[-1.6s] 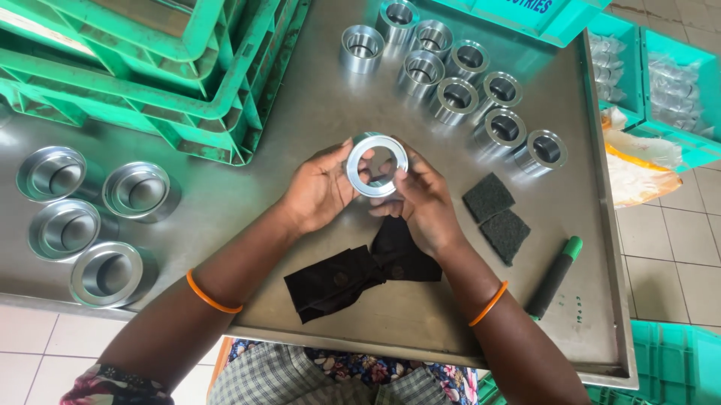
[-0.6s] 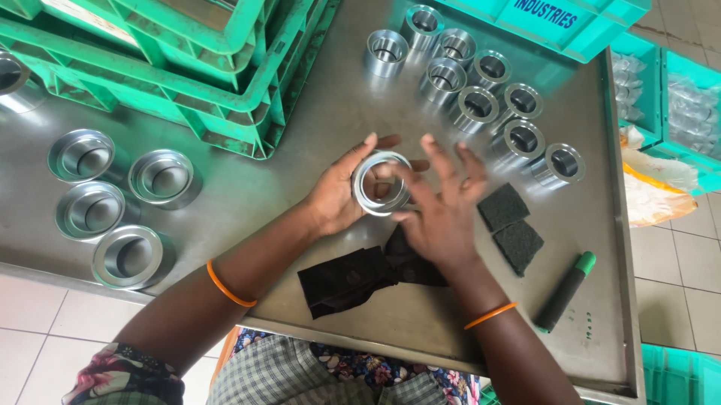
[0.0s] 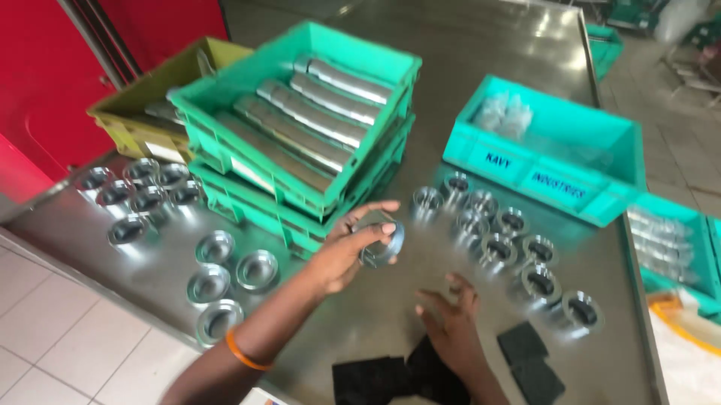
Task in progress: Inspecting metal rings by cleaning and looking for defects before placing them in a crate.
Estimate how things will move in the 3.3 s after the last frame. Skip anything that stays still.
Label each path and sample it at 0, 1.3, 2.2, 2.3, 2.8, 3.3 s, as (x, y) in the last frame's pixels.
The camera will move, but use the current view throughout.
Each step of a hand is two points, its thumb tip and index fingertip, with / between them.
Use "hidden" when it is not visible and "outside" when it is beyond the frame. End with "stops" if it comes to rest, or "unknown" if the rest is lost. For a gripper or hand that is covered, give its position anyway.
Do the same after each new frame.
stack of green crates filled with metal rings: (302, 129) (298, 84) (214, 72) (216, 66) (236, 69) (273, 55)
left hand: (387, 224)/(394, 202) (337, 172)/(327, 172) (269, 198)/(268, 146) (257, 192)/(253, 131) (256, 187)/(260, 121) (261, 138)/(267, 114)
right hand: (420, 308)/(420, 292) (339, 163)/(344, 162) (279, 142)/(299, 151) (256, 144)/(295, 142) (308, 133)/(320, 152) (321, 162)/(332, 166)

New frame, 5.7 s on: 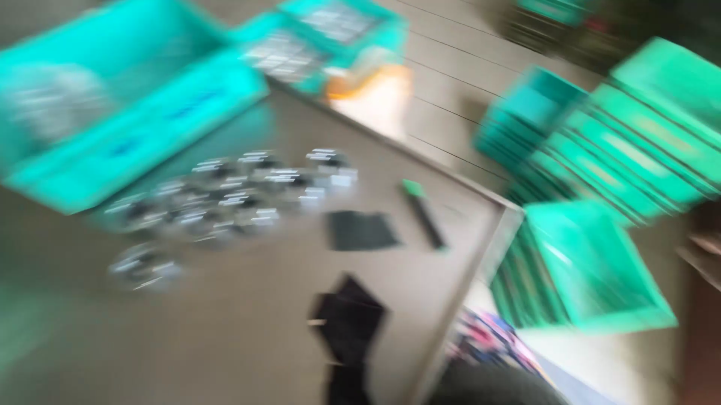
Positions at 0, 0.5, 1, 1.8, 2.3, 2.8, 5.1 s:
empty green crate with plastic liner: (670, 96) (670, 96) (670, 96) (698, 93) (696, 90) (711, 121) (220, 218)

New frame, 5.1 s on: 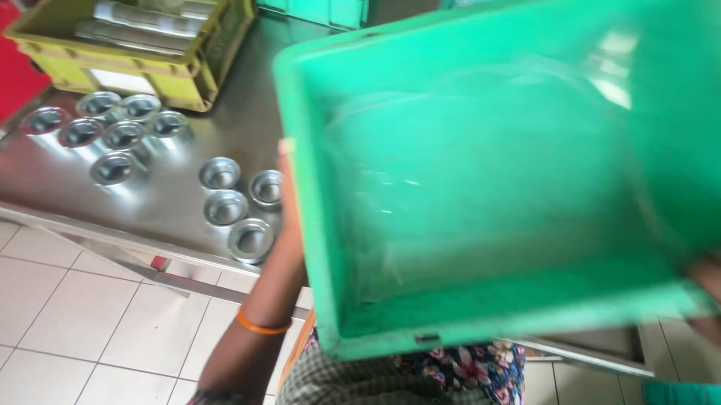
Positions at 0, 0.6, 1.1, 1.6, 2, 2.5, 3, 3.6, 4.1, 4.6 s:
empty green crate with plastic liner: (496, 186) (266, 76) (265, 5) outside outside outside outside outside outside (312, 1)
left hand: (298, 139)/(334, 145) (220, 84)/(171, 93) (281, 89)/(202, 55) (310, 89)/(286, 35) (303, 71)/(282, 22) (299, 52)/outside (303, 0)/outside outside (316, 31)/outside (317, 68)/(285, 46)
right hand: (663, 298)/(658, 277) (400, 90)/(395, 51) (343, 79)/(352, 74) (351, 42)/(358, 54) (355, 31)/(357, 41) (348, 3)/(356, 13) outside outside (352, 16)/(359, 30) (341, 51)/(346, 53)

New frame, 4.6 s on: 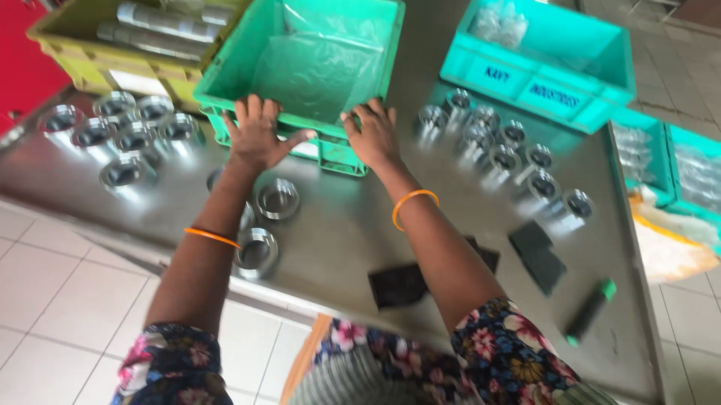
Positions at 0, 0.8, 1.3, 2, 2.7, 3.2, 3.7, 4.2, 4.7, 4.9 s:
empty green crate with plastic liner: (304, 79) (288, 168) stops
shiny metal ring: (577, 207) (577, 207) (577, 207) (577, 207) (577, 207) (581, 239) (592, 226) (528, 231) (486, 252) (490, 255)
black cloth: (417, 279) (417, 279) (417, 279) (417, 279) (417, 279) (469, 337) (508, 363) (481, 352) stops
left hand: (315, 141)/(277, 113) (397, 207)/(389, 189) (476, 214)/(508, 217) (640, 376)/(672, 377) (646, 351)/(665, 357) (533, 369)/(520, 308) (544, 367)/(550, 318) (487, 243)/(483, 226) (497, 280)/(499, 265) (500, 281)/(502, 267)
right hand: (344, 117)/(350, 116) (620, 210)/(600, 216) (669, 227)/(608, 240) outside outside/(651, 352) (578, 251)/(595, 235) (548, 246)/(582, 216) (535, 239)/(542, 214) (485, 260)/(475, 236) (506, 248)/(497, 220)

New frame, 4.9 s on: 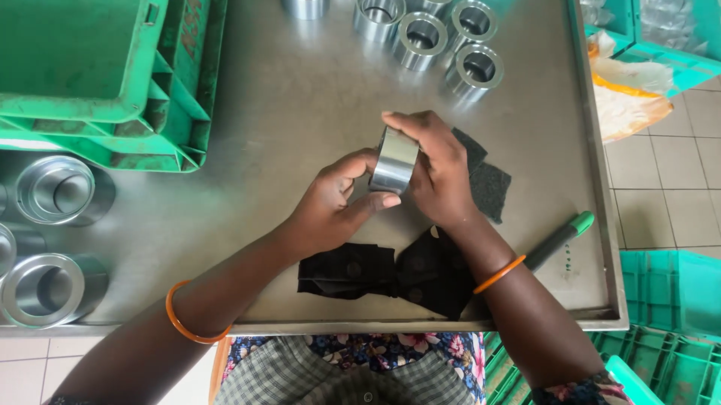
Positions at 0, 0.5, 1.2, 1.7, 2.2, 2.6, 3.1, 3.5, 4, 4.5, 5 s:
shiny metal ring: (394, 161) (404, 162) (387, 167) (345, 154) (347, 175) (334, 171) (297, 131) (295, 121) stops
shiny metal ring: (475, 70) (475, 70) (475, 70) (475, 70) (475, 70) (478, 88) (413, 125) (397, 161) (393, 166) (379, 160) (391, 164)
black cloth: (389, 273) (389, 273) (389, 273) (389, 273) (389, 273) (389, 273) (389, 273) (389, 273) (389, 273) (389, 273) (389, 252)
left hand: (393, 201)/(397, 181) (402, 208)/(402, 181) (388, 202)/(392, 180) (304, 118)/(353, 130) (312, 131)/(358, 127) (348, 174)/(312, 87) (334, 132)/(298, 81) (397, 207)/(396, 184) (399, 204)/(404, 179) (394, 213)/(389, 159) (402, 208)/(397, 186)
right hand: (408, 150)/(392, 114) (387, 172)/(376, 146) (389, 162)/(383, 118) (365, 182)/(363, 135) (335, 207)/(343, 153) (428, 131)/(429, 121) (419, 146)/(428, 106) (390, 163)/(384, 134) (399, 154)/(391, 114) (385, 177)/(377, 201) (393, 196)/(386, 191)

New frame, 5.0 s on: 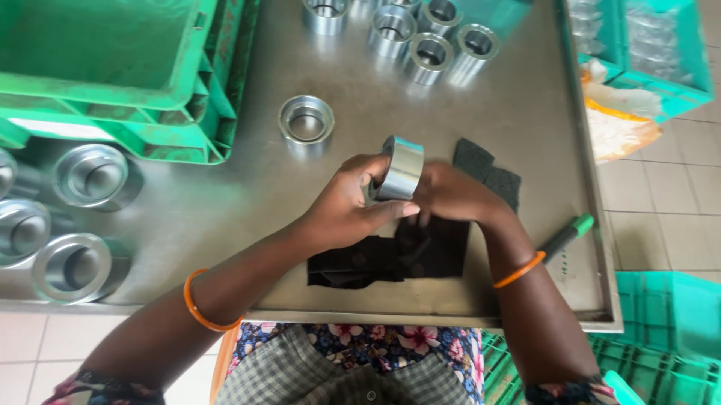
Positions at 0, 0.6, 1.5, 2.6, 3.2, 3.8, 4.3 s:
shiny metal ring: (399, 169) (438, 223) (436, 227) (426, 227) (428, 220) (431, 227) (384, 132)
dark green scouring pad: (473, 158) (456, 172) hidden hidden hidden hidden hidden
left hand: (413, 209)/(408, 188) (447, 248)/(432, 235) (443, 250)/(434, 228) (430, 247)/(433, 228) (422, 236)/(424, 226) (427, 245)/(438, 211) (385, 168)/(392, 143)
right hand: (401, 200)/(393, 195) (457, 100)/(457, 111) (408, 158)/(388, 167) (385, 200)/(378, 193) (409, 182)/(394, 176) (425, 171)/(415, 174) (405, 143)/(387, 132)

